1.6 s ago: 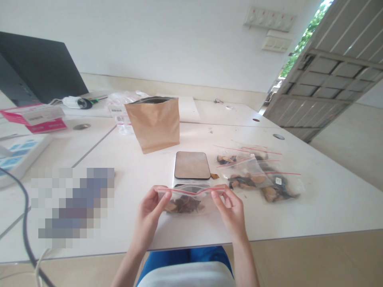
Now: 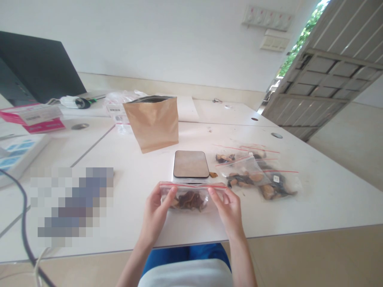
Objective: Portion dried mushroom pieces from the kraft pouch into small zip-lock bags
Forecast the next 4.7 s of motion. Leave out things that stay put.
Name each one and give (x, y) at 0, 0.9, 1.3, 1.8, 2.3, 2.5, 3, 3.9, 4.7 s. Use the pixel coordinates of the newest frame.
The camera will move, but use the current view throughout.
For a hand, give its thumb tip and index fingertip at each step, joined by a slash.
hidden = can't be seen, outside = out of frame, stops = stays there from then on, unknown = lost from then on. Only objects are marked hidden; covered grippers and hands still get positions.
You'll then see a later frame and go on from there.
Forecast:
clear zip-lock bag of dried mushrooms: (189, 198) (186, 198) (188, 200) (189, 204) (188, 205) (189, 206) (192, 209) (192, 210) (242, 187)
left hand: (176, 186)/(178, 186) (178, 187)/(178, 189) (179, 188)/(178, 189) (185, 194)/(185, 195) (183, 192)/(183, 193) (186, 196)/(187, 196) (189, 198)/(189, 199) (186, 198)/(186, 199) (176, 184)/(191, 183)
right hand: (209, 188)/(206, 188) (199, 188)/(196, 185) (199, 188)/(200, 193) (196, 192)/(193, 191) (194, 192)/(193, 194) (193, 195)/(191, 196) (193, 195)/(192, 200) (194, 198)/(195, 208) (253, 165)/(255, 162)

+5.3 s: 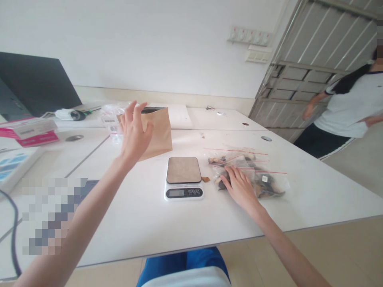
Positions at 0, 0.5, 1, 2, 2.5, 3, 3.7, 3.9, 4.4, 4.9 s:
clear zip-lock bag of dried mushrooms: (232, 177) (230, 173) (230, 173) (230, 173) (230, 173) (230, 172) (155, 191) (155, 191) (153, 191) (156, 189)
brown kraft paper pouch: (153, 134) (152, 134) (149, 144) (146, 142) (145, 139) stops
small brown dried mushroom piece: (206, 179) (204, 176) (157, 137) hidden hidden hidden hidden hidden hidden hidden
left hand: (150, 123)/(146, 104) (147, 114)/(148, 112) (148, 135)/(157, 138) (139, 109)/(139, 107) (148, 149)/(126, 134) (139, 157)/(125, 145) (155, 193)/(164, 202) (160, 195)/(166, 205) (157, 194)/(160, 213) (165, 197)/(166, 214)
right hand: (223, 177)/(225, 168) (207, 179)/(203, 178) (162, 142)/(157, 138) (199, 153)/(193, 152) (232, 169)/(232, 167) (240, 169)/(237, 166) (162, 194)/(156, 195) (166, 195)/(159, 197) (161, 201)/(159, 209) (165, 198)/(172, 203)

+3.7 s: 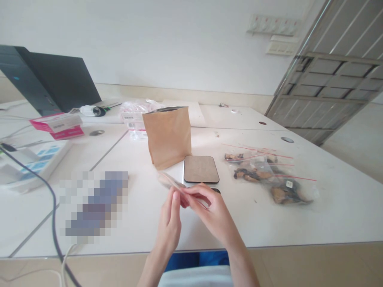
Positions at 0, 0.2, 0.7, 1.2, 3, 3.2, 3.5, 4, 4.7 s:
clear zip-lock bag of dried mushrooms: (179, 190) (179, 190) (177, 190) (181, 188) (171, 162) (172, 163) (172, 161) (173, 161) (170, 160)
handful of dried mushroom pieces: hidden hidden hidden hidden hidden hidden (173, 168) (178, 170) (179, 152)
left hand: (178, 192)/(185, 201) (183, 194)/(188, 205) (180, 193)/(182, 212) (188, 197)/(188, 214) unknown
right hand: (186, 194)/(179, 194) (190, 195)/(182, 196) (185, 201)/(182, 208) (189, 198)/(196, 203) (167, 171)/(166, 170) (167, 175)/(166, 171) (171, 168)/(168, 173) (176, 176)/(170, 174) (175, 150)/(170, 145)

